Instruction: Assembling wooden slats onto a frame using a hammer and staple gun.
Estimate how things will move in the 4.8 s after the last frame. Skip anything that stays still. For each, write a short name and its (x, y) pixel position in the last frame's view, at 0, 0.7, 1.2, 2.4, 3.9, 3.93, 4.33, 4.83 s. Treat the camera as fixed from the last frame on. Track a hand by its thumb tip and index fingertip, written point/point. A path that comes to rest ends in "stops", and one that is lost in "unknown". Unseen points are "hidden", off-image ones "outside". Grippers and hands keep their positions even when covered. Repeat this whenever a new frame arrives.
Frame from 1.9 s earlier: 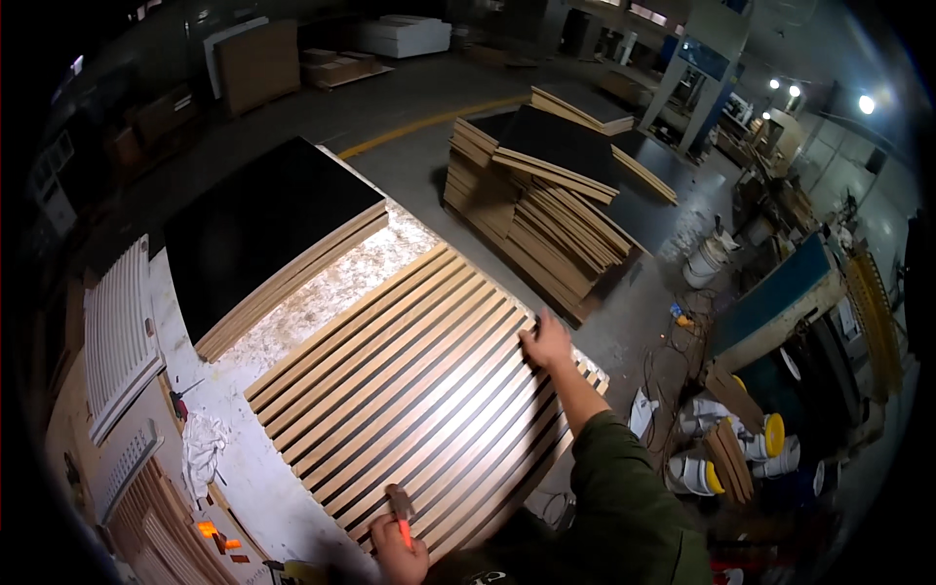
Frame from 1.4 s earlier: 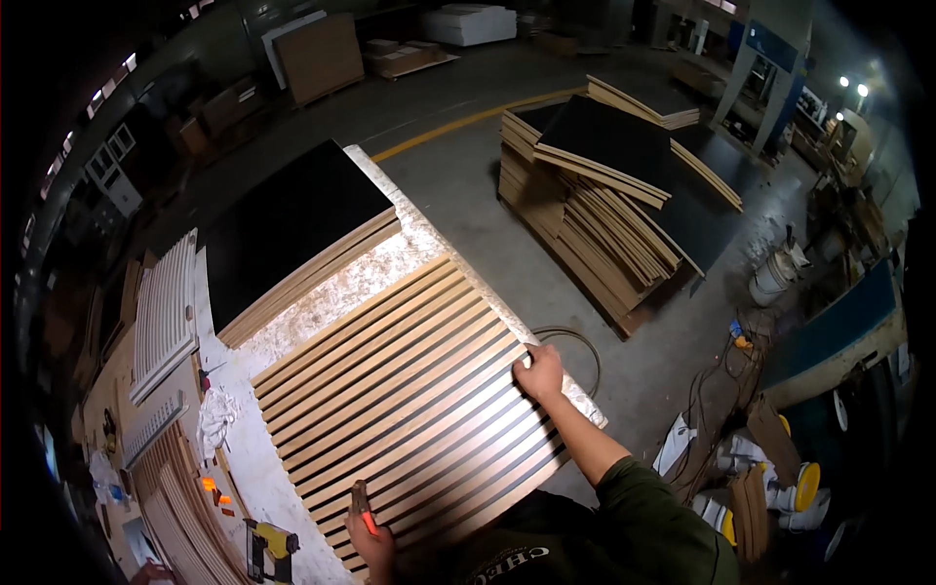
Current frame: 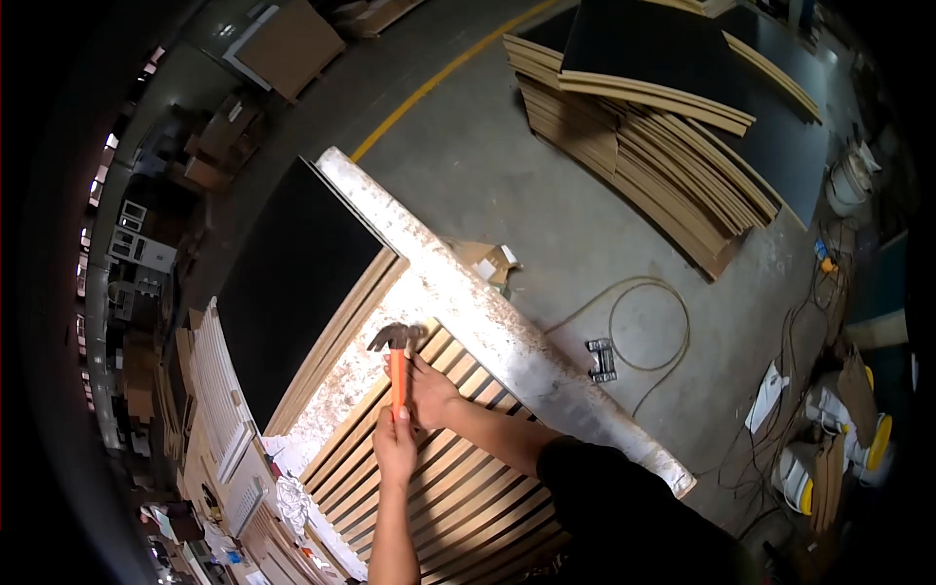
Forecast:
claw hammer with orange and black handle: (399, 385) (403, 389) (414, 393) (433, 433) (468, 455) (468, 457) (480, 470) (491, 474)
left hand: (400, 412)/(407, 422) (391, 407)/(394, 415) (411, 420)/(406, 425) (427, 456)/(424, 458) (462, 477)/(454, 479) (461, 482)/(454, 482) (472, 494)/(462, 495) (488, 499)/(479, 498)
right hand: (407, 413)/(392, 371) (403, 414)/(393, 368) (404, 414)/(391, 370) (428, 454)/(417, 406) (480, 502)/(466, 454) (480, 503)/(466, 455) (482, 501)/(468, 455) (498, 518)/(491, 469)

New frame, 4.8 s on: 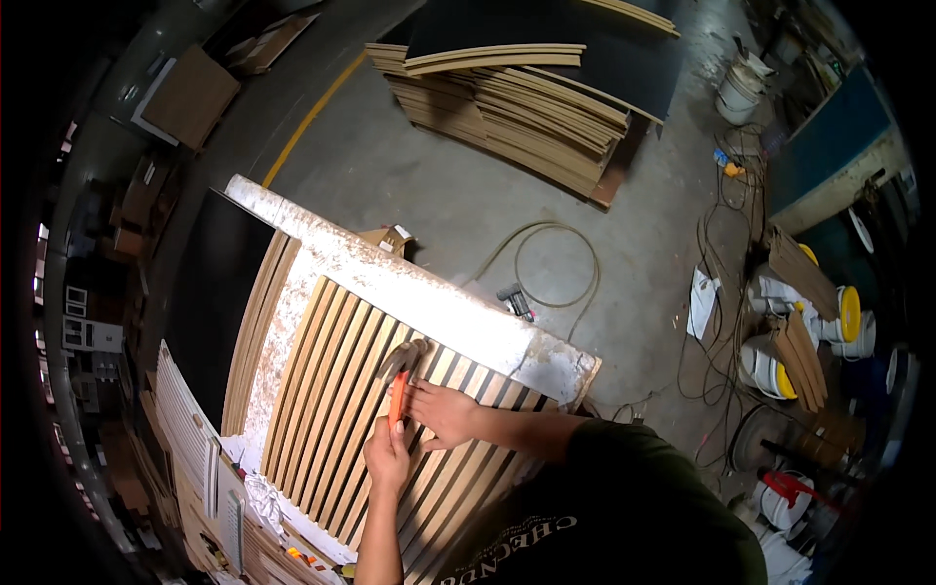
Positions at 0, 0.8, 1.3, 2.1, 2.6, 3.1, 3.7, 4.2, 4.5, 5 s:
claw hammer with orange and black handle: (398, 399) (427, 409) (441, 426) (449, 462) (482, 444) (500, 446) hidden hidden hidden hidden
left hand: (400, 423)/(396, 428) (425, 435)/(418, 439) (438, 452)/(431, 456) (450, 466)/(446, 465) (475, 463)/(465, 460) (488, 468)/(480, 463) unknown
right hand: (424, 448)/(402, 400) (440, 454)/(418, 406) (443, 454)/(421, 406) (492, 477)/(461, 434) (505, 486)/(470, 455) (505, 485)/(468, 461) (543, 393)/(529, 373) (594, 363)/(584, 347) (602, 361)/(593, 346) (535, 388)/(521, 370)

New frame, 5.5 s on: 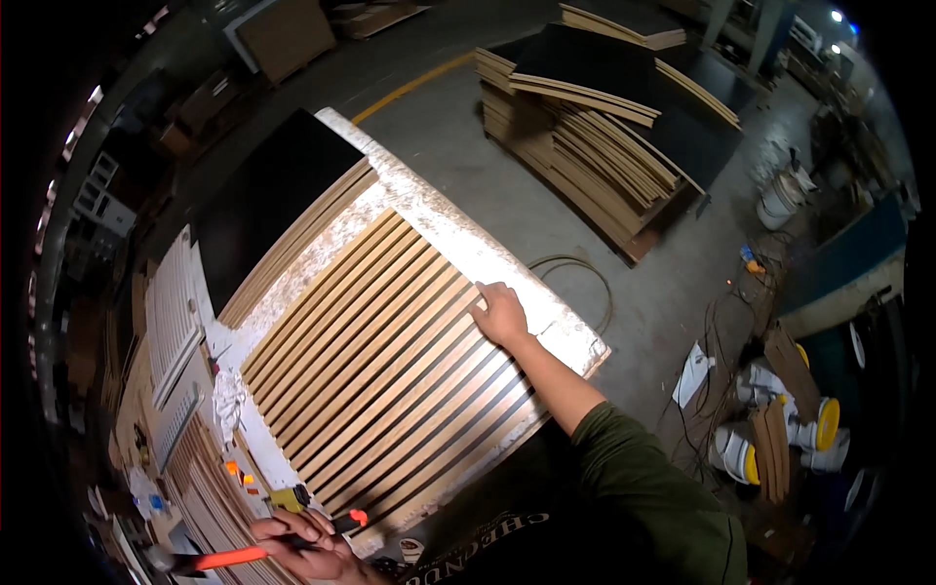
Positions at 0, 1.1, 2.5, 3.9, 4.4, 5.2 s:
claw hammer with orange and black handle: (234, 557) (351, 451) (293, 468) (332, 481) (337, 476) (343, 477)
black panel with wooden slats: (389, 373) (409, 322) (390, 375) (440, 344) (439, 347) (432, 348)
left hand: (282, 558)/(283, 537) (357, 446)/(366, 456) (293, 465)/(304, 471) (331, 479)/(340, 481) (341, 474)/(349, 478) (344, 475)/(355, 480)
right hand: (471, 311)/(476, 287) (471, 326)/(474, 302) (502, 272)/(506, 277) (547, 238)/(553, 237) (550, 238)/(557, 236) (546, 239)/(552, 247)

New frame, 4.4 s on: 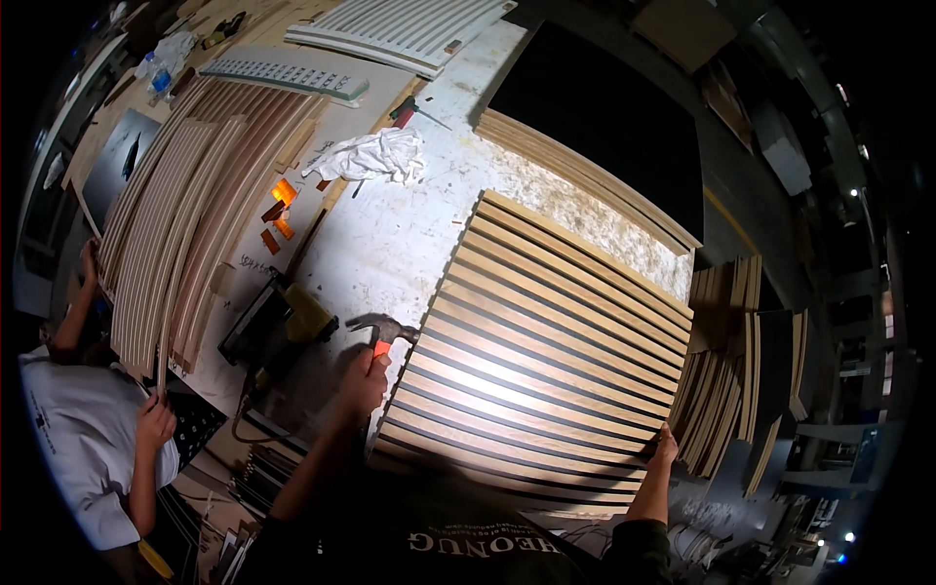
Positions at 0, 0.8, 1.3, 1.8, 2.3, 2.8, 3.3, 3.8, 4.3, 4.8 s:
claw hammer with orange and black handle: (379, 352) (378, 354) (378, 341) (382, 336) (386, 334) (384, 333) (367, 302) (390, 319) (392, 316) (392, 292)
left hand: (388, 358)/(386, 367) (383, 357)/(383, 370) (386, 347)/(387, 357) (384, 336)/(386, 347) (393, 338)/(390, 348) (392, 336)/(388, 348) (375, 307)/(378, 317) (392, 316)/(391, 327) (397, 320)/(397, 329) (393, 291)/(396, 303)
right hand: (665, 425)/(663, 425) (666, 425)/(661, 431) (667, 414)/(665, 414) (669, 409)/(666, 411) (668, 411)/(665, 411) (671, 405)/(667, 405) (672, 400)/(668, 402) (670, 401)/(667, 404) (670, 403)/(665, 409) (675, 392)/(669, 393)

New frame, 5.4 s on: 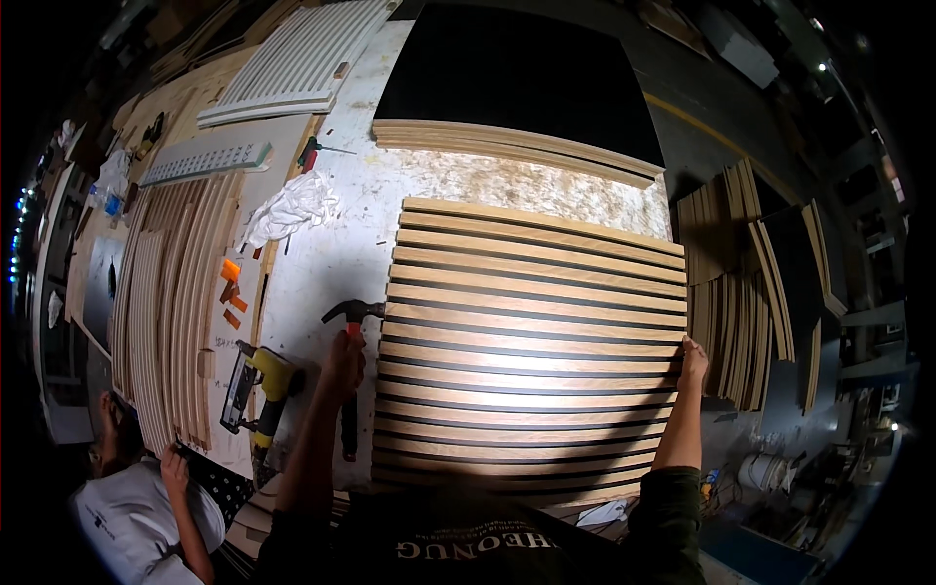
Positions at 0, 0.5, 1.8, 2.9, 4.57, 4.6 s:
claw hammer with orange and black handle: (352, 333) (341, 318) (354, 318) (344, 314) (345, 307) (342, 306)
left hand: (351, 332)/(355, 344) (344, 316)/(352, 327) (358, 316)/(361, 327) (346, 311)/(352, 321) (348, 304)/(357, 315) (345, 302)/(353, 312)
right hand: (685, 338)/(682, 340) (684, 325)/(681, 327) (685, 337)/(682, 341) (677, 319)/(673, 329) (679, 312)/(677, 313) (680, 310)/(677, 312)

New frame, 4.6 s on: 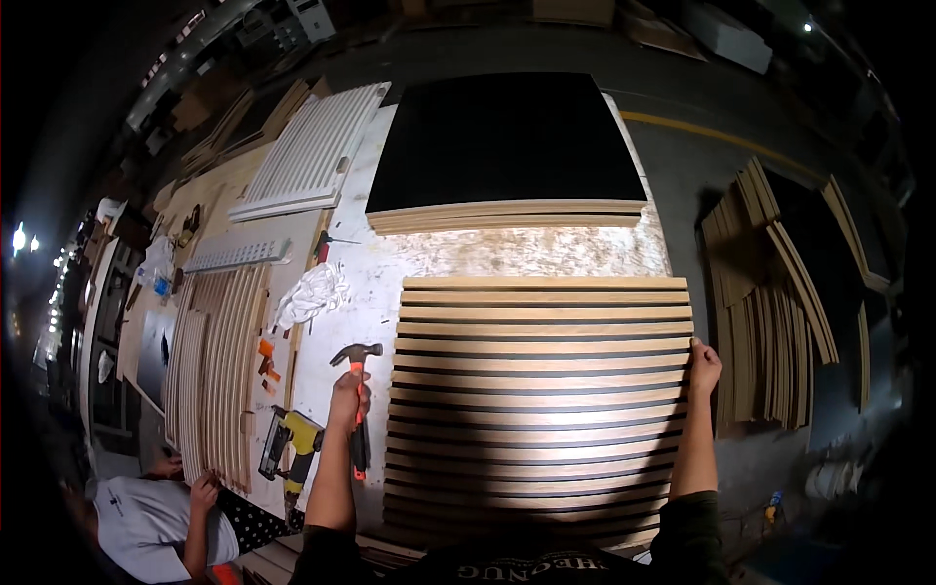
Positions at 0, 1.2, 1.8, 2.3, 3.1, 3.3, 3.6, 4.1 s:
claw hammer with orange and black handle: (357, 374) (358, 367) (350, 352) (367, 349) (369, 342) (357, 336) (366, 332) (367, 326)
left hand: (358, 371)/(368, 380) (356, 364)/(364, 375) (353, 347)/(362, 356) (366, 343)/(371, 355) (370, 341)/(378, 347) (359, 332)/(368, 341) stops
right hand: (693, 341)/(691, 342) (682, 340)/(681, 347) (691, 325)/(689, 333) (691, 325)/(689, 333) (694, 314)/(692, 317) stops

